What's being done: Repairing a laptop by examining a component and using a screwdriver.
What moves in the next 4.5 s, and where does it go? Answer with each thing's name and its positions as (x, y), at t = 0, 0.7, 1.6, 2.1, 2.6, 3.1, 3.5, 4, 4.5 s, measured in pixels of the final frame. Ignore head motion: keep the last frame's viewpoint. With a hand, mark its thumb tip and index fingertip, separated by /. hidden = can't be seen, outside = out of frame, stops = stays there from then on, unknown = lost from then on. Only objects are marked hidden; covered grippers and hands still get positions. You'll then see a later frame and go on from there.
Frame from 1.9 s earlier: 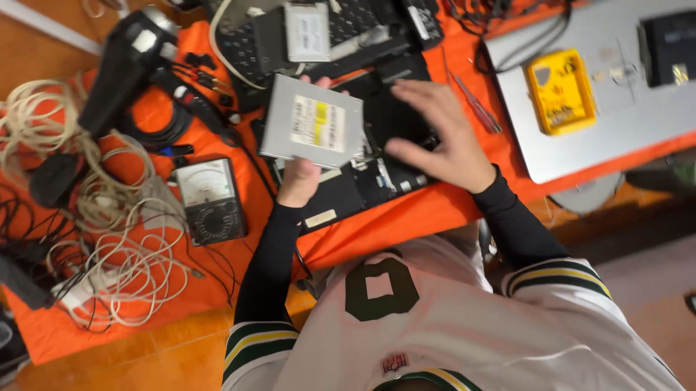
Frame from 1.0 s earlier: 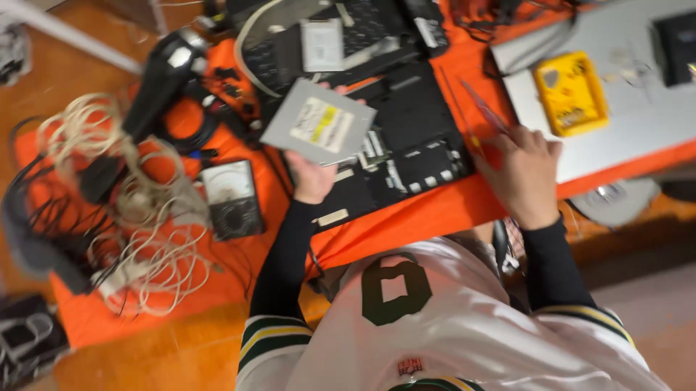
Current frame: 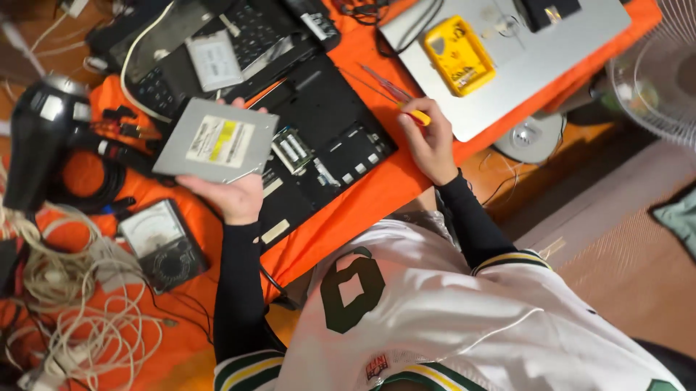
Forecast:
long yellow-handled screwdriver: (389, 99) (401, 95) (403, 101) (406, 100) (414, 98) (505, 68) (534, 50) (553, 43) (546, 48)
left hand: (171, 181)/(198, 107) (174, 179)/(197, 111) (175, 174)/(212, 109) stops
right hand: (404, 113)/(407, 106) (415, 110)/(411, 101) (415, 112)/(413, 105) (419, 113)/(417, 105) (428, 111)/(425, 105) (526, 76)/(517, 75) (574, 73)/(557, 69) (593, 77)/(576, 89) (592, 78)/(570, 93)

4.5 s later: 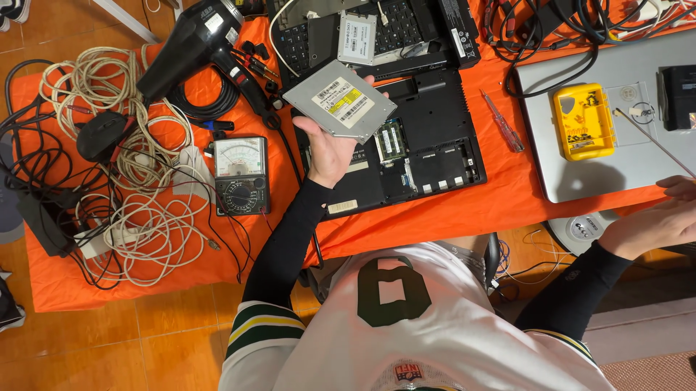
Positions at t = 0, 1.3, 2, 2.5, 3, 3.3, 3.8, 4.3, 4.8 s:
silver optical disc drive: (339, 101) (341, 100) (341, 100) (341, 100) (341, 101) (343, 101) (355, 103) stops
left hand: (292, 121)/(347, 74) (293, 119)/(349, 73) (293, 119)/(349, 73) (292, 118)/(348, 72) (293, 119)/(348, 72) (311, 115)/(350, 74) (351, 144)/(357, 106) stops

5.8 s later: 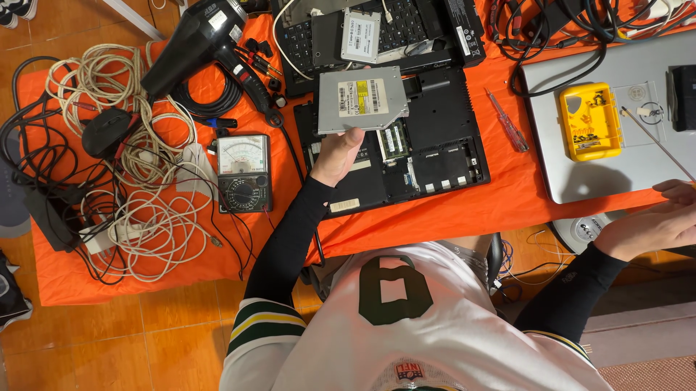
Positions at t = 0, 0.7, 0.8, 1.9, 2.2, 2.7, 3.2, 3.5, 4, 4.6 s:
silver optical disc drive: (361, 99) (357, 98) (355, 97) (357, 95) (349, 94) (363, 82) (364, 79) (361, 85) stops
long yellow-handled screwdriver: (668, 154) (670, 153) (670, 154) (664, 156) (662, 158) (683, 170) (686, 174) (672, 178) (654, 167) (663, 176)
left hand: (355, 137)/(362, 100) (376, 138)/(354, 92) (377, 137)/(362, 99) (378, 136)/(375, 112) (374, 134)/(374, 118) (375, 132)/(367, 95) (374, 129)/(365, 89) (371, 131)/(365, 102) (375, 129)/(373, 103) (373, 130)/(371, 109)
right hand: outside/(672, 208) outside/(675, 207) outside/(674, 206) outside/(669, 209) outside/(668, 209) outside outside outside/(693, 196) outside/(659, 212) outside/(679, 196)

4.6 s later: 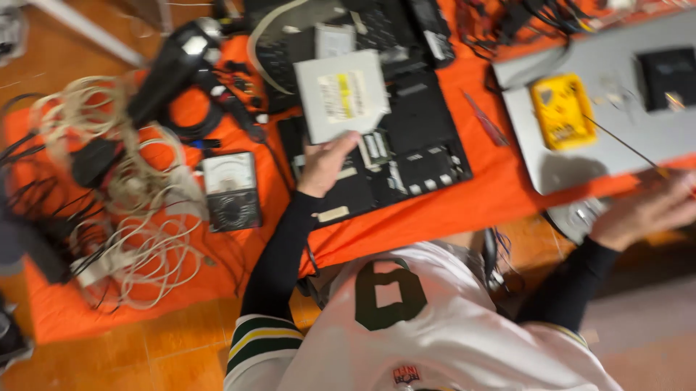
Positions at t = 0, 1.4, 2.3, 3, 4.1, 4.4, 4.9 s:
silver optical disc drive: (341, 95) (338, 99) (340, 105) (329, 108) (332, 109) (331, 110) (321, 109)
long yellow-handled screwdriver: (644, 157) (645, 154) (623, 67) (482, 63) (454, 83) (454, 89) (456, 83)
left hand: (352, 138)/(349, 117) (340, 142)/(332, 108) (334, 140)/(340, 113) (325, 135)/(327, 111) (323, 134)/(330, 116) (321, 135)/(325, 115) (309, 135)/(313, 113)
right hand: (683, 181)/(661, 176) (691, 174)/(674, 171) outside/(671, 89) (553, 50)/(530, 64) (516, 69)/(499, 81) stops

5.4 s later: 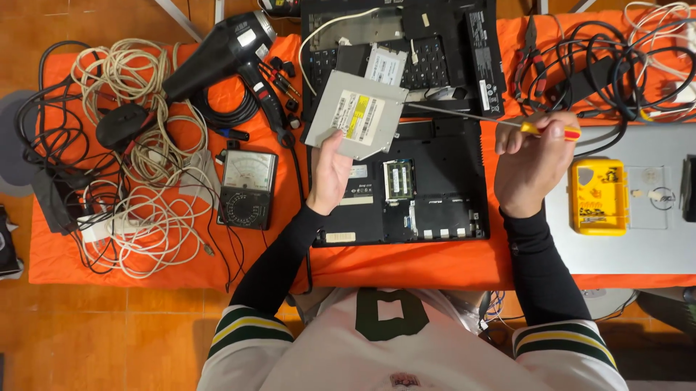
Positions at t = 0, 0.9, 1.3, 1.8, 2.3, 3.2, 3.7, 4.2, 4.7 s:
long yellow-handled screwdriver: (496, 121) (472, 135) stops
left hand: (336, 135)/(347, 115) (326, 124)/(345, 105) (326, 124)/(344, 105) (329, 127)/(345, 109) stops
right hand: (561, 128)/(541, 130) (533, 129)/(522, 131) stops

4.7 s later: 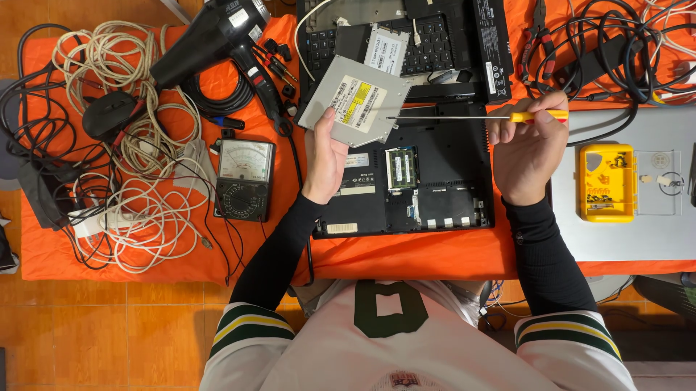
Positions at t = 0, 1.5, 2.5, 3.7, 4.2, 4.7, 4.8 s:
long yellow-handled screwdriver: (481, 117) (480, 119) (479, 125) (475, 129) stops
right hand: (543, 111)/(533, 117) (541, 111)/(533, 119) (537, 116)/(529, 123) (534, 119)/(527, 127) stops

